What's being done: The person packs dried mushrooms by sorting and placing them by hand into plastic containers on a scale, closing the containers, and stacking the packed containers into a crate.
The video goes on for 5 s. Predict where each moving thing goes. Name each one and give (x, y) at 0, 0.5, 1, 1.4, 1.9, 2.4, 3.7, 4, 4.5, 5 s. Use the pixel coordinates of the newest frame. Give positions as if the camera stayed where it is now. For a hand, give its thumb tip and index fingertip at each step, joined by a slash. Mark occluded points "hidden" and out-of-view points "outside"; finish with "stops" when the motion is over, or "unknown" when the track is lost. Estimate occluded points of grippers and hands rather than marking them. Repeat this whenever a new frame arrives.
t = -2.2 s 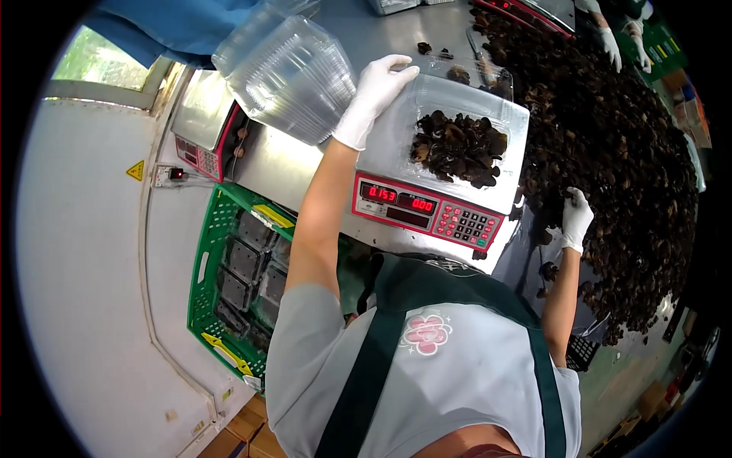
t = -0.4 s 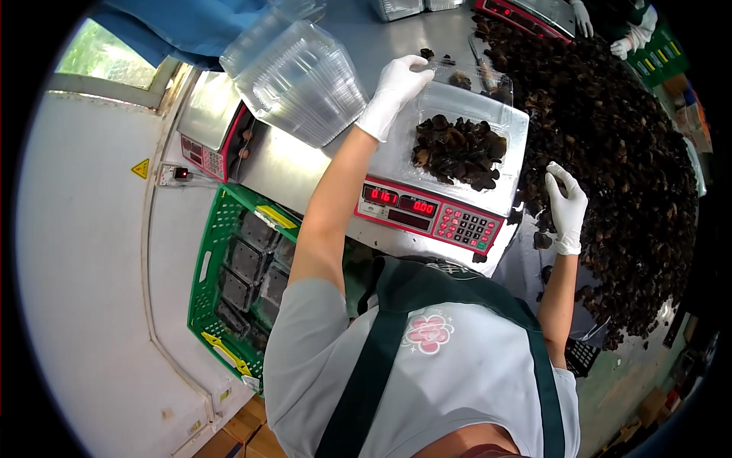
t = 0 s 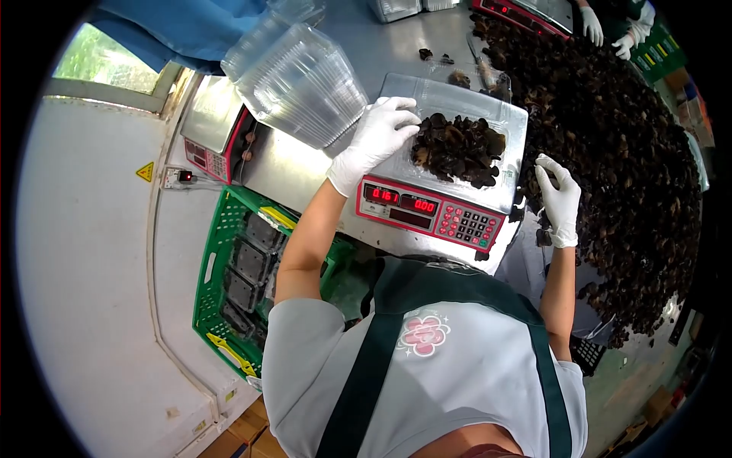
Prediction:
clear plastic clamshell container: (459, 149) (459, 149) (459, 149) (459, 149) (459, 149) (459, 149) (457, 145) (459, 151) (458, 155) (444, 230)
dark mushroom piece: hidden hidden hidden hidden (522, 132) (464, 122) hidden hidden hidden hidden
left hand: (411, 132)/(415, 124) (439, 124)/(443, 128) (451, 146)/(449, 140) (421, 103)/(421, 94) (433, 107)/(432, 99) (448, 119)/(458, 100) (385, 93)/(392, 91) (413, 159)/(407, 141) (408, 178)/(406, 173) (404, 192)/(399, 173)
right hand: (538, 168)/(540, 159) (504, 170)/(503, 154) (565, 175)/(573, 165) (583, 165)/(587, 161) (538, 135)/(538, 130) (493, 153)/(490, 146) (529, 133)/(522, 128) (500, 185)/(512, 169) (498, 194)/(500, 196) (510, 214)/(513, 219)

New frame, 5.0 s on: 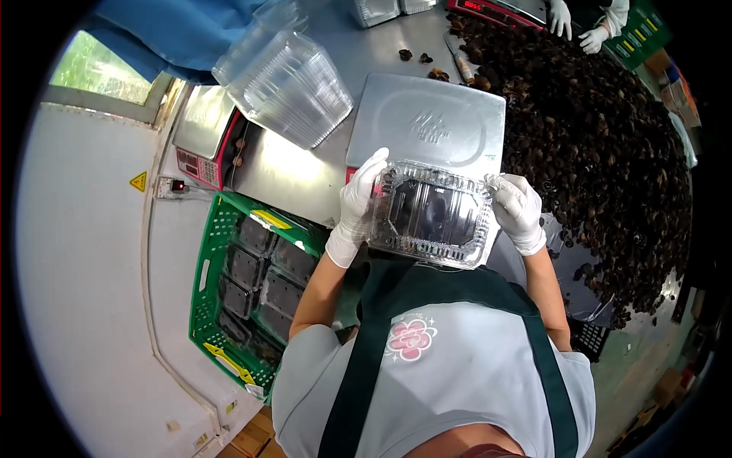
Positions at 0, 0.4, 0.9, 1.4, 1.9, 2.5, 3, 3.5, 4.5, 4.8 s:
clear plastic clamshell container: (431, 213) (405, 233) (336, 230) (275, 320) (264, 321) stops
clear plastic clamshell container: hidden hidden hidden hidden hidden (278, 78) (323, 67) (414, 136) (410, 141) (410, 141)
left hand: (389, 178)/(383, 158) (350, 200)/(344, 190) (304, 270)/(310, 237) (257, 320)/(264, 330) (236, 189)/(220, 176) (278, 94)/(266, 91) (395, 122)/(389, 118) (500, 200)/(493, 184) (603, 129)/(602, 85) (589, 151)/(598, 125)
right hand: (493, 191)/(496, 193) (469, 204)/(467, 208) (387, 264)/(382, 250) (378, 270)/(374, 262) (415, 250)/(416, 242) (499, 270)/(498, 265) (534, 286)/(545, 277) (541, 252)/(563, 234) (612, 131)/(632, 112) (597, 152)/(610, 133)

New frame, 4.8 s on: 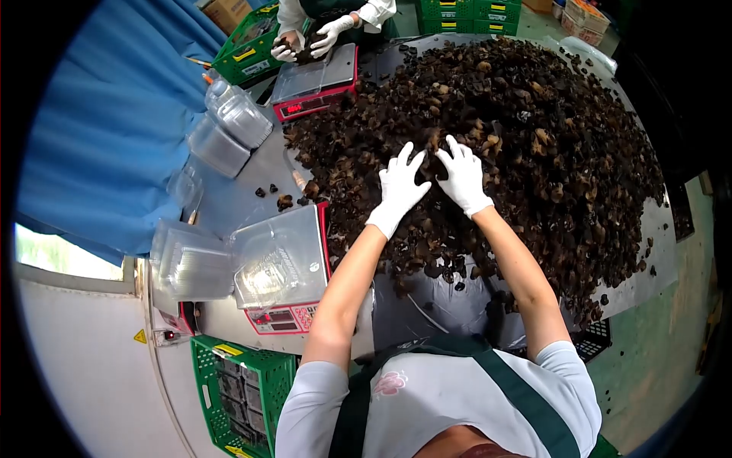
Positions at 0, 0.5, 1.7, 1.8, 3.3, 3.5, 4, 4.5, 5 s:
handful of dried mushrooms: hidden hidden hidden hidden hidden hidden hidden (447, 289) (360, 277)
left hand: (427, 187)/(421, 153) (416, 278)/(416, 258) (424, 303)/(419, 288) (420, 315)/(415, 303) (415, 342)/(423, 304) (433, 342)/(451, 312) (463, 313)/(479, 282) (449, 296)/(452, 284) (355, 262)/(358, 263)
right hand: (440, 179)/(437, 151) (440, 277)/(428, 257) (455, 288)/(458, 280) (450, 309)/(452, 301) (457, 335)/(466, 295) (451, 331)/(460, 295) (463, 306)/(488, 273) (472, 317)/(490, 288) (464, 313)/(475, 289)

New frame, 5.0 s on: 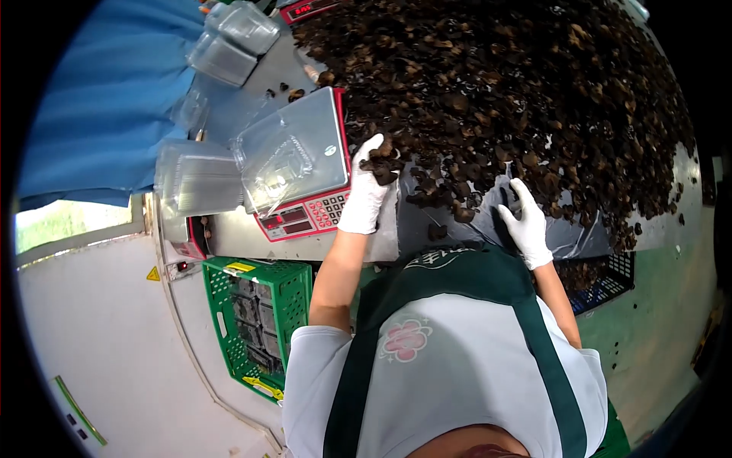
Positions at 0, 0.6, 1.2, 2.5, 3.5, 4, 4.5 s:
handful of dried mushrooms: (383, 163) (286, 165) (279, 171) (279, 171) (279, 171) hidden hidden
handful of dried mushrooms: hidden hidden hidden (434, 162) (303, 149) (280, 158) hidden
left hand: (377, 138)/(381, 140) (291, 163)/(280, 155) (431, 239)/(429, 180) (440, 149)/(434, 135) (293, 122)/(292, 112) (287, 165)/(277, 138) (216, 163)/(214, 153)
right hand: (501, 207)/(513, 180) (502, 185)/(509, 164) (454, 210)/(452, 188) (499, 205)/(500, 191) (455, 200)/(454, 188) (347, 162)/(342, 149) (272, 155)/(267, 135)

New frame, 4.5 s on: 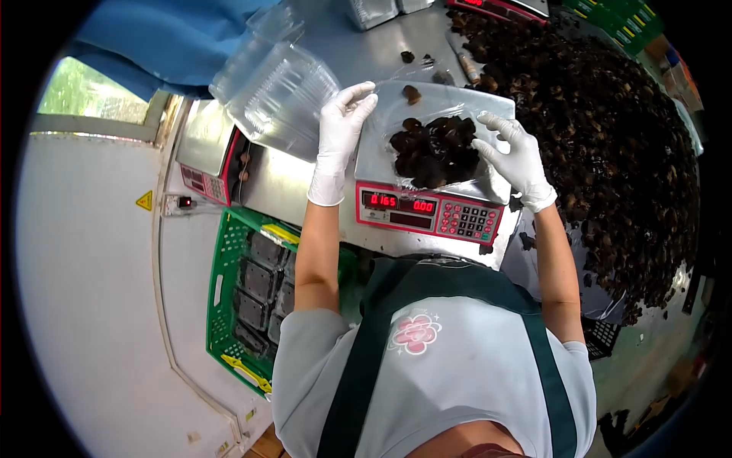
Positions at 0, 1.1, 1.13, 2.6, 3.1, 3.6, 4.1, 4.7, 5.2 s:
clear plastic clamshell container: (436, 152) (436, 152) (436, 152) (446, 151) (442, 151) (444, 181) (421, 246) (272, 317) (245, 343)
left hand: (373, 99)/(371, 86) (359, 88)/(363, 81) (359, 89)/(364, 82) (376, 134)/(384, 128) (402, 185)/(401, 176) (401, 206)/(395, 191) (364, 229)/(354, 222) (243, 338)/(254, 316) (247, 326)/(237, 330)
right hand: (477, 142)/(480, 117) (514, 144)/(517, 127) (517, 146)/(521, 129) (502, 145)/(505, 127) (489, 176)/(489, 173) (498, 200)/(501, 193) (477, 215)/(474, 217) (384, 292)/(374, 279) (418, 274)/(417, 264)

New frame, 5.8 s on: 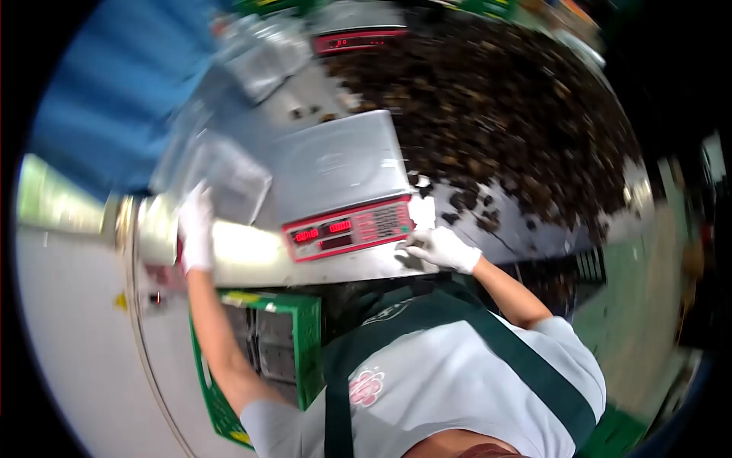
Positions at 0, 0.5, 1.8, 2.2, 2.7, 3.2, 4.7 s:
clear plastic clamshell container: (206, 172) (124, 149) (333, 176) stops
left hand: (207, 192)/(203, 185) (163, 173)/(160, 173) (520, 197)/(524, 166) (487, 118)/(467, 90) (501, 184)/(503, 172) (482, 139)/(461, 117) (480, 239)/(481, 208)
right hand: (408, 251)/(409, 244) (476, 252)/(476, 248) (530, 192)/(541, 167) (519, 131)/(530, 113) (504, 185)/(504, 174) (503, 141)/(514, 122) (526, 213)/(526, 198)

